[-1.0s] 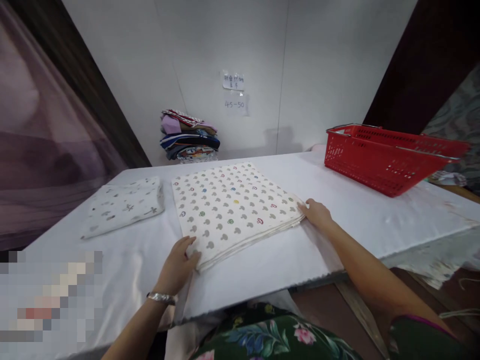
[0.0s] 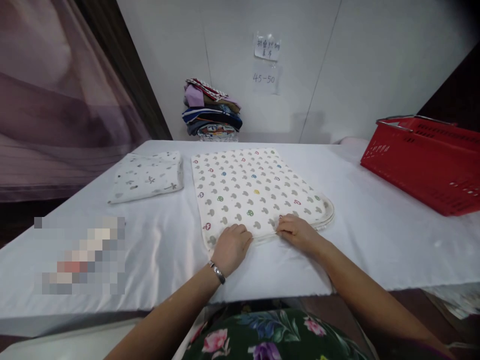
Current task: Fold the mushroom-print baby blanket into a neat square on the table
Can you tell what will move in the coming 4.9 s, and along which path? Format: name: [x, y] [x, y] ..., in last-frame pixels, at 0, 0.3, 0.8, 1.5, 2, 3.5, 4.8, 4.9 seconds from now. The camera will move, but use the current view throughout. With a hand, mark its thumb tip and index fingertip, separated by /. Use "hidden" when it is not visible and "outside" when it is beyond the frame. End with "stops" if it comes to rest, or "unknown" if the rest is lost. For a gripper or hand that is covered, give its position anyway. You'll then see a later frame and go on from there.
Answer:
left hand: [252, 237]/[251, 241] [254, 242]/[253, 241] [252, 234]/[251, 239] [256, 238]/[254, 241] [251, 241]/[255, 242] [257, 245]/[258, 244] [220, 261]/[227, 256] [221, 262]/[226, 256]
right hand: [279, 232]/[277, 237] [279, 235]/[274, 235] [281, 233]/[273, 233] [281, 230]/[277, 234] [283, 232]/[278, 238] [283, 231]/[276, 231] [260, 240]/[257, 243] [254, 242]/[251, 244]

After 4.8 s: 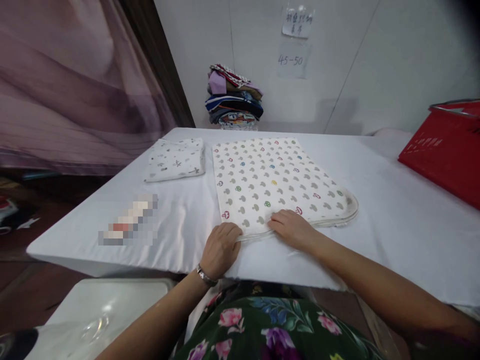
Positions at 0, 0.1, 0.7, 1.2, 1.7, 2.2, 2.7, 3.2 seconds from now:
left hand: [236, 241]/[242, 237] [236, 241]/[242, 237] [227, 246]/[227, 245] [231, 248]/[229, 250] [227, 251]/[228, 255] stops
right hand: [275, 227]/[271, 229] [269, 228]/[266, 230] [255, 237]/[250, 235] [241, 243]/[239, 240] [233, 248]/[233, 244] [232, 242]/[229, 245] [229, 248]/[233, 247] [232, 248]/[235, 250]

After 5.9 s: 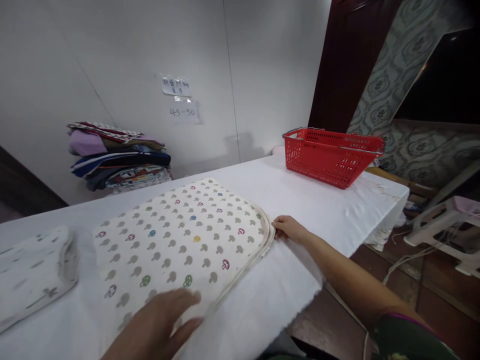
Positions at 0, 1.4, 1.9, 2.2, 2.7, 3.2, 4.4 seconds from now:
left hand: [194, 323]/[196, 304] [271, 220]/[267, 227] [261, 225]/[259, 215] [270, 222]/[266, 229] [269, 222]/[268, 227] [272, 227]/[273, 228] [272, 225]/[271, 226]
right hand: [272, 224]/[273, 227] [268, 226]/[270, 223] [273, 223]/[271, 216] [273, 223]/[273, 215] stops

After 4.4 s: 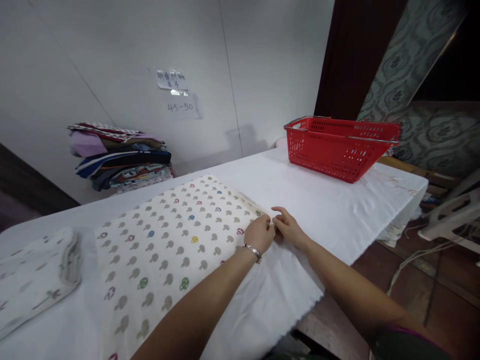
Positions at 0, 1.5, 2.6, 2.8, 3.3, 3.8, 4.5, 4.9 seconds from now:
left hand: [271, 226]/[270, 226] [252, 250]/[262, 237] [273, 247]/[267, 248] [270, 242]/[270, 246] [267, 243]/[267, 245] [262, 243]/[264, 242] [269, 242]/[269, 243] [270, 247]/[269, 246]
right hand: [274, 220]/[272, 211] [273, 220]/[271, 213] [273, 220]/[271, 215] [273, 221]/[271, 215] [274, 221]/[271, 216] [274, 221]/[268, 219] stops

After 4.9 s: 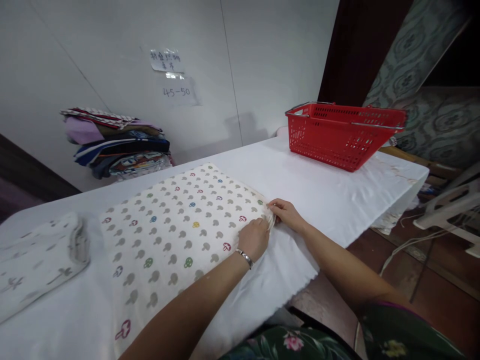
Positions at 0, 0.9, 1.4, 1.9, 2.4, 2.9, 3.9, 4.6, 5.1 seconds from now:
mushroom-print baby blanket: [183, 226] [186, 232] [185, 236] [182, 238] [181, 238] [181, 238] [184, 226] [188, 226] [189, 227]
left hand: [268, 231]/[267, 231] [261, 245]/[262, 244] [246, 265]/[249, 262] [185, 326]/[179, 295] [187, 329]/[180, 301] [151, 281]/[139, 263] [143, 241]/[126, 235] stops
right hand: [271, 208]/[268, 208] [277, 211]/[275, 202] [280, 211]/[277, 204] [264, 214]/[259, 204] [253, 218]/[254, 204] [242, 209]/[241, 204] [211, 165]/[214, 169] unknown

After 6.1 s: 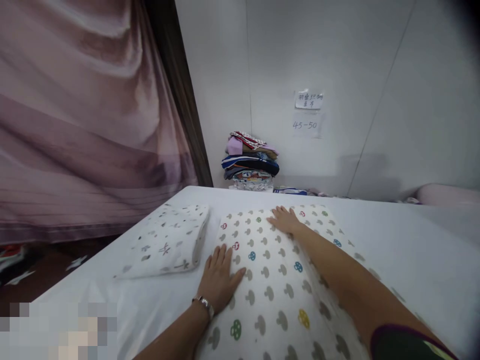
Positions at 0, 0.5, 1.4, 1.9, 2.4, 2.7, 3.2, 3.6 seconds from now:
mushroom-print baby blanket: [294, 300] [294, 300] [294, 300] [296, 315] [299, 325] [303, 344] [306, 334] [306, 335]
left hand: [242, 271]/[231, 250] [242, 270]/[231, 250] [244, 267]/[234, 249] outside outside outside outside outside
right hand: [270, 219]/[273, 209] [224, 231]/[231, 218] [456, 347]/[446, 322] outside outside outside outside outside

